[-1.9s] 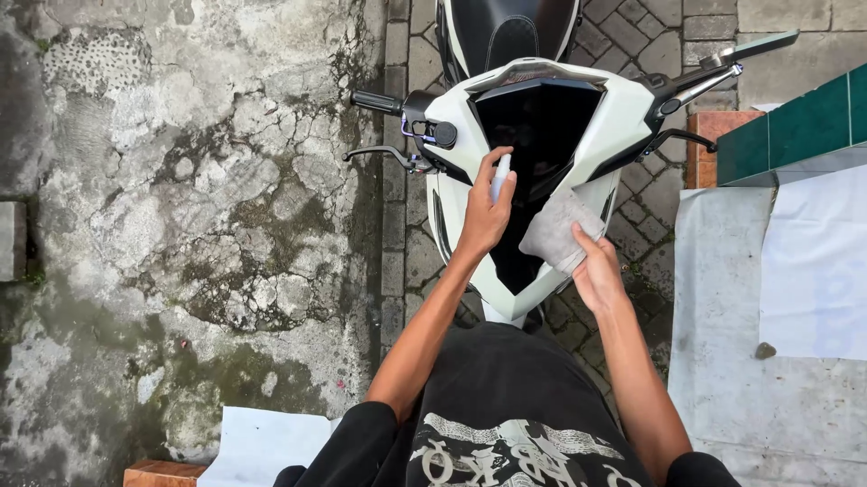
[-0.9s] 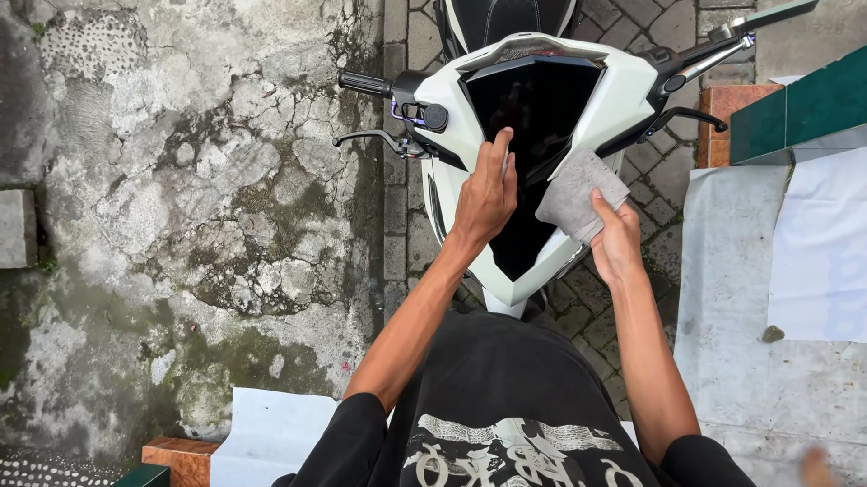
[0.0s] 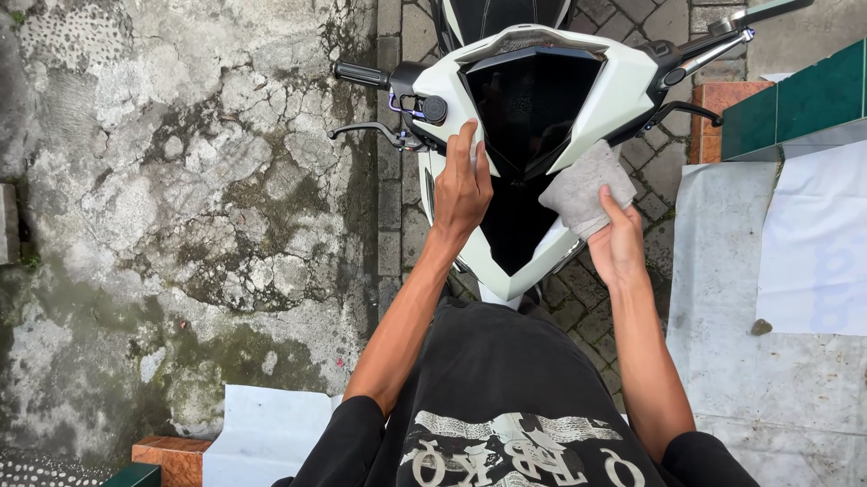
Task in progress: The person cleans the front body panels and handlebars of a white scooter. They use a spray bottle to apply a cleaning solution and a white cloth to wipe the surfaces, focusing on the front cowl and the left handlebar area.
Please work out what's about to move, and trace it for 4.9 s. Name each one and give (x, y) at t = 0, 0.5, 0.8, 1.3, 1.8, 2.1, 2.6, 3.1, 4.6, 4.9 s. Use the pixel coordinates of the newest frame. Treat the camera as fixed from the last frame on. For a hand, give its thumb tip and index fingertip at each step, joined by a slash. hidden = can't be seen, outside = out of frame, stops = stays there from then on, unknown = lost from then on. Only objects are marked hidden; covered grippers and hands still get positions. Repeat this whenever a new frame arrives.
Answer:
small white spray bottle: (474, 152) (431, 222) (415, 226) (401, 212) (399, 211) (402, 211) (405, 214) (412, 214) (427, 206) (425, 204)
grayish-white cloth: (588, 189) (635, 177) (615, 114) (535, 111) (534, 88) (529, 158) (536, 92) (557, 95) (581, 83) (509, 57)
left hand: (480, 147)/(476, 118) (442, 216)/(429, 193) (426, 219)/(414, 195) (414, 208)/(402, 182) (412, 206)/(401, 179) (415, 206)/(405, 178) (418, 209)/(408, 183) (424, 213)/(415, 187) (437, 202)/(428, 172) (436, 201)/(427, 172)
right hand: (606, 190)/(596, 177) (643, 187)/(637, 176) (582, 133)/(573, 131) (510, 124)/(535, 83) (503, 89)/(536, 51) (502, 167)/(513, 134) (512, 100)/(521, 57) (536, 100)/(558, 68) (580, 99)/(603, 64) (496, 69)/(497, 22)

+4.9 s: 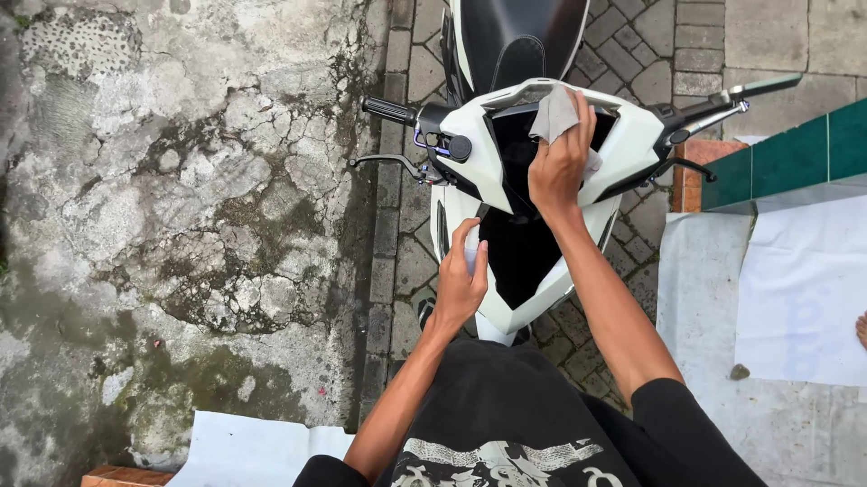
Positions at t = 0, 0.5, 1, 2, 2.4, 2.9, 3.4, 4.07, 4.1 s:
small white spray bottle: (471, 250) (471, 248) (467, 249) (446, 260) (429, 271) (430, 265) stops
grayish-white cloth: (562, 124) (550, 143) (538, 165) (549, 207) (538, 164) (553, 158) (531, 134) (522, 208) (525, 212)
left hand: (482, 248)/(476, 220) (482, 246)/(476, 219) (477, 246)/(471, 221) (459, 256)/(452, 232) (441, 266)/(433, 243) (442, 261)/(434, 237) stops
right hand: (546, 133)/(556, 94) (538, 159)/(531, 118) (518, 176)/(511, 170) (541, 220)/(524, 191) (514, 174)/(513, 139) (539, 171)/(553, 134) (500, 140)/(505, 101) (516, 219)/(491, 193) (520, 222)/(494, 197)

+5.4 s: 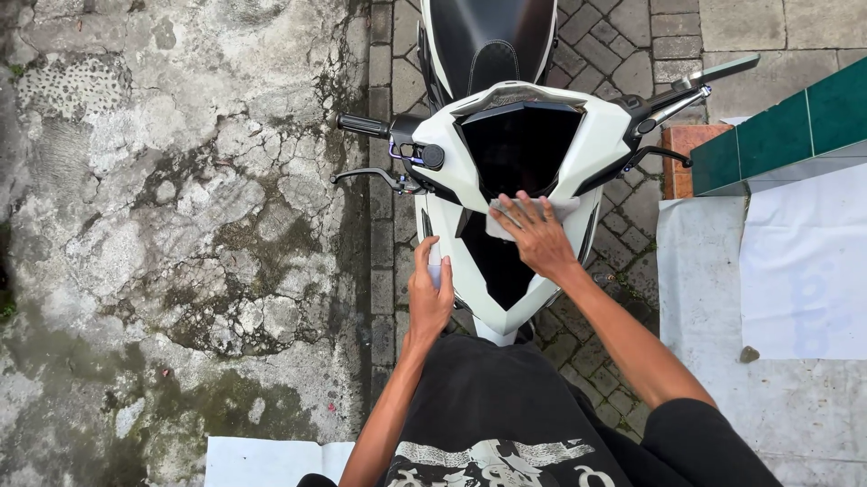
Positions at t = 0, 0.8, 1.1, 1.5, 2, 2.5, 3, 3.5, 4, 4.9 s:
grayish-white cloth: (526, 216) (524, 226) (536, 225) (535, 211) (580, 221) (554, 191) (541, 223) (554, 207) (533, 233) (596, 139)
right hand: (522, 225)/(492, 206) (531, 235)/(503, 211) (525, 235)/(536, 202) (522, 208)/(553, 176) (584, 214)/(589, 205) (541, 194)/(552, 175) (528, 230)/(535, 238) (537, 216)/(552, 218) (526, 236)/(537, 250) (582, 148)/(589, 145)

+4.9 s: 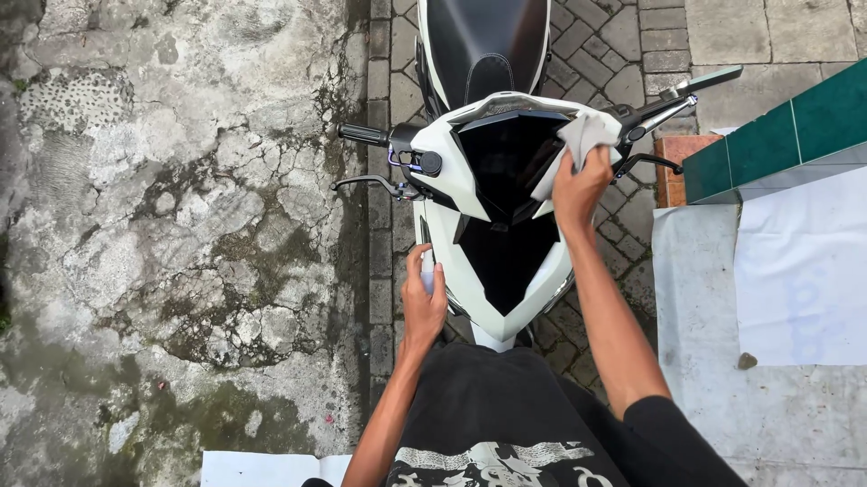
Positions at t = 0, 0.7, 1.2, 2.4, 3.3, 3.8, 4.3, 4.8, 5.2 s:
grayish-white cloth: (580, 143) (594, 129) (571, 133) (616, 119) (564, 177) (539, 207) (583, 134) (555, 174) (527, 218)
right hand: (567, 153)/(573, 150) (584, 151)/(588, 142) (553, 156)/(558, 150) (608, 152)/(602, 119) (555, 202)/(556, 163) (533, 225)/(541, 195) (580, 144)/(594, 106) (542, 198)/(552, 163) (519, 237)/(533, 207)

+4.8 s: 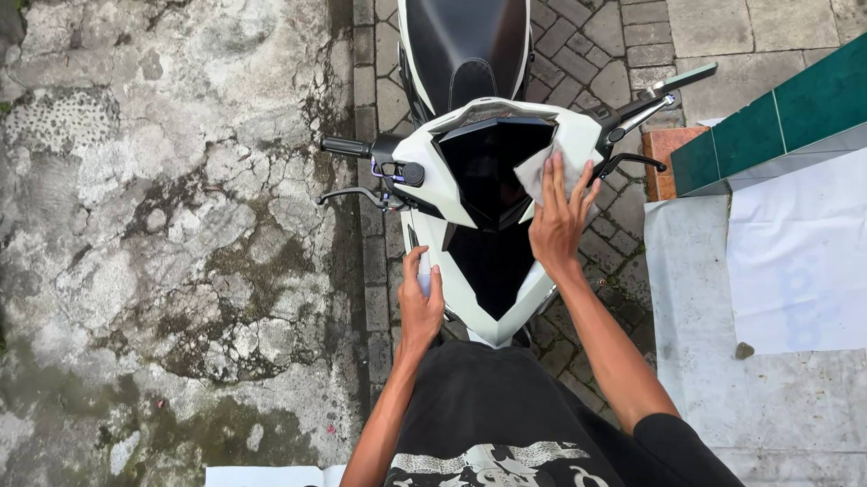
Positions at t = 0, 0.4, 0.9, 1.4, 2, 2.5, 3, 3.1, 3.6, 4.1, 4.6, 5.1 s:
grayish-white cloth: (550, 172) (524, 216) (549, 193) (585, 139) (591, 168) (569, 214) (601, 173) (583, 187) (522, 231) (507, 250) (553, 120) (492, 144)
right hand: (538, 196)/(547, 161) (517, 235)/(529, 205) (531, 211)/(561, 187) (573, 158)/(600, 134) (597, 198)/(604, 161) (545, 230)/(570, 206) (581, 185)/(612, 165) (564, 200)/(593, 178) (518, 247)/(526, 218) (517, 249)/(527, 233) (543, 125)/(558, 96) (464, 154)/(464, 123)

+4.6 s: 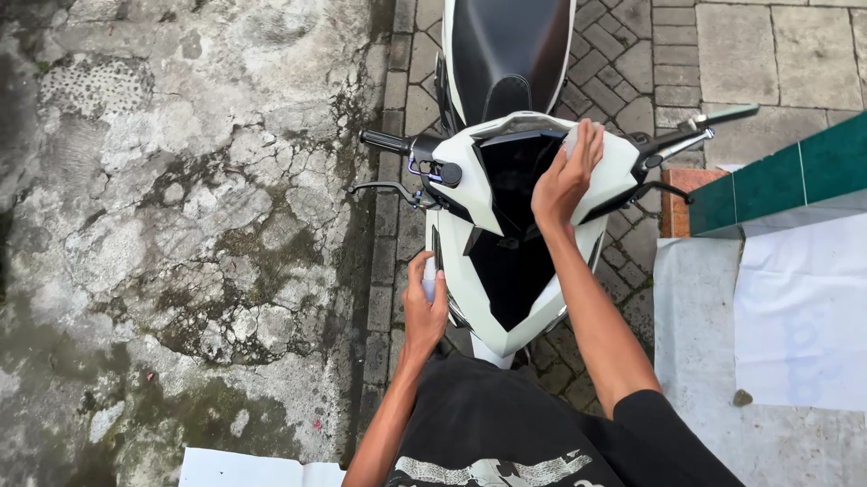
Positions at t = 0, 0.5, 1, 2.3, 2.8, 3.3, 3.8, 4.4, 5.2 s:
grayish-white cloth: (574, 142) (514, 158) (518, 218) (452, 144) (469, 153) (478, 172) (483, 195) (472, 204) (458, 230)
left hand: (440, 276)/(433, 253) (441, 275)/(435, 253) (438, 272)/(429, 249) (435, 270)/(425, 250) (426, 268)/(416, 247) (430, 268)/(425, 248) (431, 268)/(427, 248) (429, 274)/(423, 254) (434, 278)/(431, 259)
right hand: (564, 146)/(582, 120) (486, 164)/(490, 135) (510, 232)/(491, 207) (452, 156)/(439, 143) (481, 170)/(461, 155) (478, 202)/(466, 176) (485, 217)/(459, 194) (469, 222)/(440, 206) (466, 238)/(439, 217)

